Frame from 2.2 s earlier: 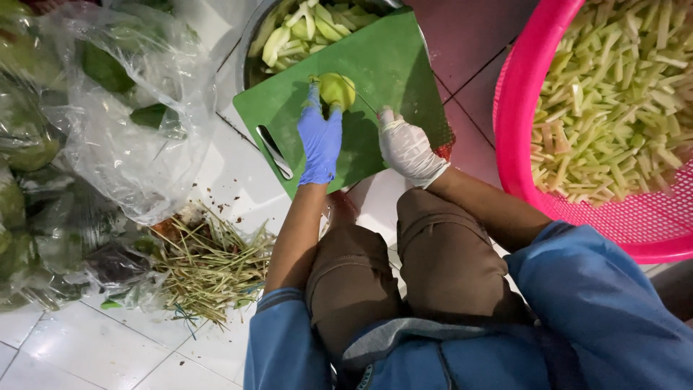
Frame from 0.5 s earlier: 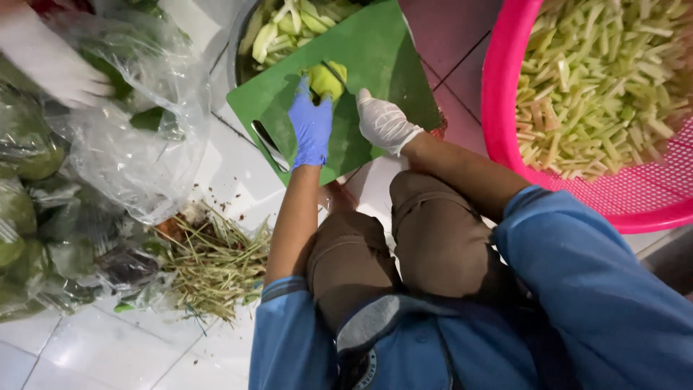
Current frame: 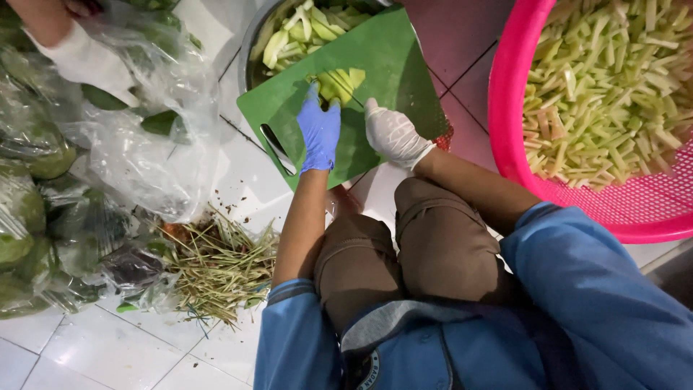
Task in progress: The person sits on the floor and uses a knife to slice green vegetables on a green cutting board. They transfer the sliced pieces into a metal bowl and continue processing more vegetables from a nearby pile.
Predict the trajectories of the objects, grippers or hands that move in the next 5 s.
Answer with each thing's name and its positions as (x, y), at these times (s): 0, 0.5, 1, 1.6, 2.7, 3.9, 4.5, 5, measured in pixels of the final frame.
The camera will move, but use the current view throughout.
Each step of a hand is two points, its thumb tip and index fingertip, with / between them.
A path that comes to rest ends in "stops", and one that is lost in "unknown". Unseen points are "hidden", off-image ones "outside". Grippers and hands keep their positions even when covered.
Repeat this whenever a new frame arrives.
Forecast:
right hand: (371, 123)/(376, 112) (372, 123)/(375, 110) (370, 122)/(381, 119) (366, 106)/(371, 113) (362, 120)/(366, 120) (358, 118)/(363, 115) (359, 128)/(368, 108) (363, 130)/(363, 103)

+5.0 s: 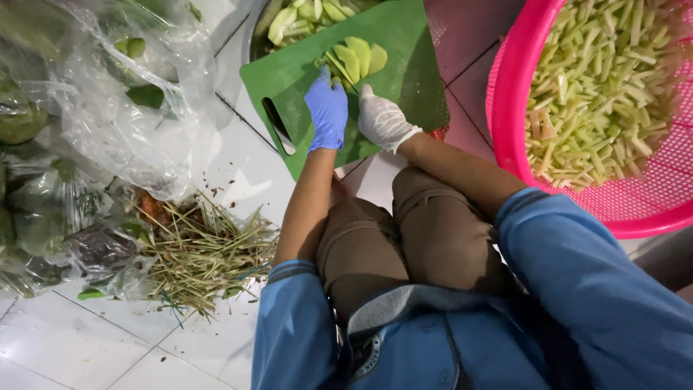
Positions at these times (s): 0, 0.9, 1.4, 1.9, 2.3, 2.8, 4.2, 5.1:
kitchen knife with pink handle: (352, 86) (357, 96) (362, 96) (352, 94) (345, 95) (347, 91) (372, 93) (375, 93)
left hand: (333, 79)/(325, 66) (330, 80)/(322, 66) (332, 77)/(316, 71) (323, 85)/(315, 79) (324, 86)/(322, 80) (323, 86)/(320, 81) (349, 60)/(347, 62) (334, 75)/(327, 53)
right hand: (366, 114)/(367, 87) (387, 126)/(385, 110) (378, 107)/(385, 112) (365, 112)/(372, 100) (360, 114)/(362, 102) (361, 112)/(355, 108) (385, 116)/(388, 113) (387, 113)/(391, 112)

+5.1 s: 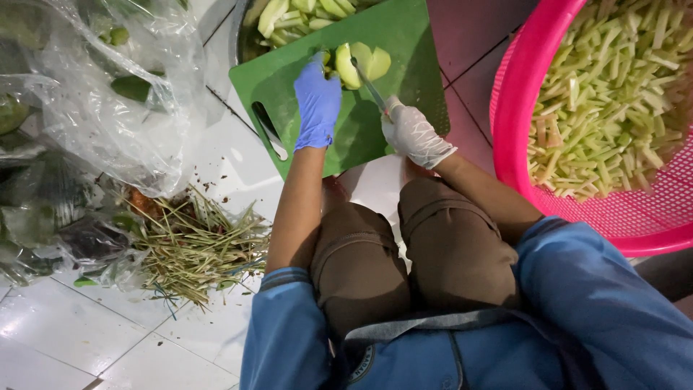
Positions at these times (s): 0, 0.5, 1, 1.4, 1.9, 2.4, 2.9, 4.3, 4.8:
kitchen knife with pink handle: (375, 95) (373, 98) (373, 94) (374, 95) (372, 87) (367, 83) (371, 82) (368, 93) (400, 96)
left hand: (331, 74)/(324, 50) (341, 66)/(325, 50) (333, 67)/(329, 48) (337, 67)/(327, 50) (333, 69)/(333, 66) (336, 68)/(340, 68) (335, 67)/(338, 62) stops
right hand: (387, 116)/(391, 115) (387, 120)/(389, 119) (387, 122)/(393, 103) (385, 118)/(389, 118) (375, 118)/(378, 111) (376, 107)/(382, 105) (381, 105)/(385, 103) (379, 101)/(384, 106) (403, 116)/(405, 109)

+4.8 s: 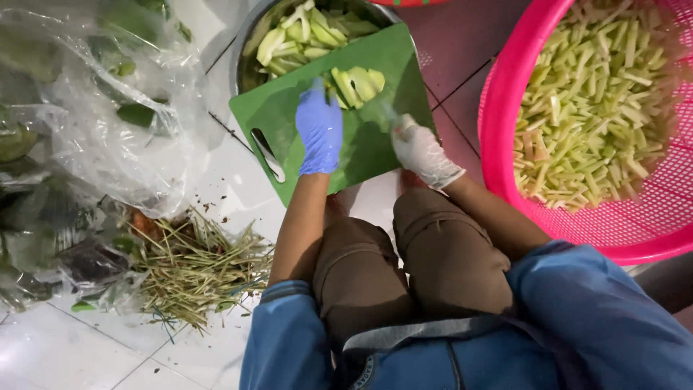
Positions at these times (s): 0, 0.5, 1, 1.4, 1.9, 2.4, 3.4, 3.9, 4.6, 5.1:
kitchen knife with pink handle: (391, 115) (401, 105) (388, 111) (397, 105) (399, 103) (383, 108) (378, 105) (376, 111) (374, 114) (343, 143)
green cutting board: (336, 110) (336, 110) (336, 110) (336, 110) (336, 110) (336, 110) (336, 110) (336, 110) (336, 110) (325, 125)
rounded pale green chayote piece: (354, 86) (348, 85) (357, 82) (353, 83) (356, 81) (354, 84) (353, 86) (352, 93) (348, 94) (326, 107)
left hand: (335, 91)/(330, 86) (363, 82)/(369, 57) (371, 79)/(354, 57) (355, 80)/(350, 60) (368, 85)/(357, 68) (356, 91)/(347, 67) (359, 95)/(351, 75) (349, 101)/(346, 81) (351, 104)/(343, 78) (285, 182)/(266, 175)
right hand: (394, 133)/(397, 127) (407, 127)/(410, 129) (392, 125)/(388, 111) (405, 120)/(406, 125) (401, 124)/(398, 129) (387, 124)/(392, 124) (382, 129)/(393, 120) (407, 162)/(404, 143) (388, 137)/(388, 139) (365, 153)/(367, 151)

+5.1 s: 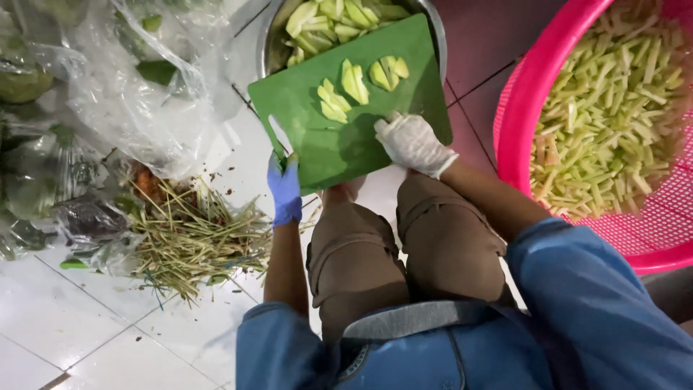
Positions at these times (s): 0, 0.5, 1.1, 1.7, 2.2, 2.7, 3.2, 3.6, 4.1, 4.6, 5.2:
kitchen knife with pink handle: (366, 124) (369, 64) (395, 38) (368, 45) (410, 74) (399, 86) (428, 58) (427, 56) (417, 72) (394, 13) (377, 87)
green cutting board: (351, 103) (321, 140) (329, 136) (329, 137) (356, 100) (354, 77) stops
rounded pale green chayote piece: (355, 83) (343, 36) (352, 22) (352, 22) (352, 22) hidden hidden hidden hidden hidden hidden
pale green chayote wedge: hidden hidden hidden hidden hidden hidden outside outside outside (344, 68) (348, 76)
left hand: (303, 156)/(284, 147) (260, 179)/(245, 171) (261, 179)/(248, 165) (262, 172)/(250, 156) (295, 136)/(279, 121) (307, 43)/(282, 24) outside outside outside (356, 88)/(351, 50) (347, 84)/(333, 59)
right hand: (387, 136)/(388, 134) (382, 89)/(383, 89) (405, 45)/(414, 44) (392, 41)/(390, 47) (419, 81)/(425, 83) (419, 99)/(421, 93) (448, 57)/(463, 64) (458, 40)/(465, 49) (434, 87)/(432, 87) (409, 55)/(406, 35) (380, 107)/(389, 104)

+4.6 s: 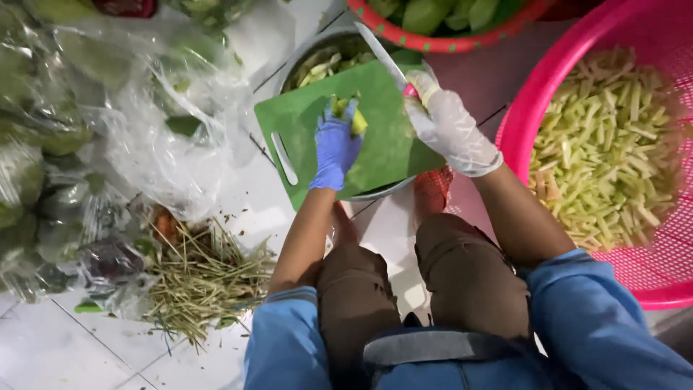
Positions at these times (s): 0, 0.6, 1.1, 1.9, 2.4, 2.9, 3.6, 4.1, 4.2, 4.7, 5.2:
kitchen knife with pink handle: (392, 69) (381, 131) (381, 129) (374, 121) (385, 137) (377, 124) (379, 134) (377, 124) (375, 123) (371, 121) (393, 150)
left hand: (361, 132)/(355, 99) (353, 129)/(340, 107) (355, 124)/(342, 106) stops
right hand: (407, 103)/(404, 87) (384, 148)/(392, 145) (388, 149)/(394, 143) (378, 145)/(383, 139) (400, 155)/(403, 161) (385, 146)/(392, 137) (394, 160)/(396, 144) (385, 147)/(392, 137) (384, 146)/(390, 136) (387, 151)/(383, 135) (400, 165)/(404, 169)

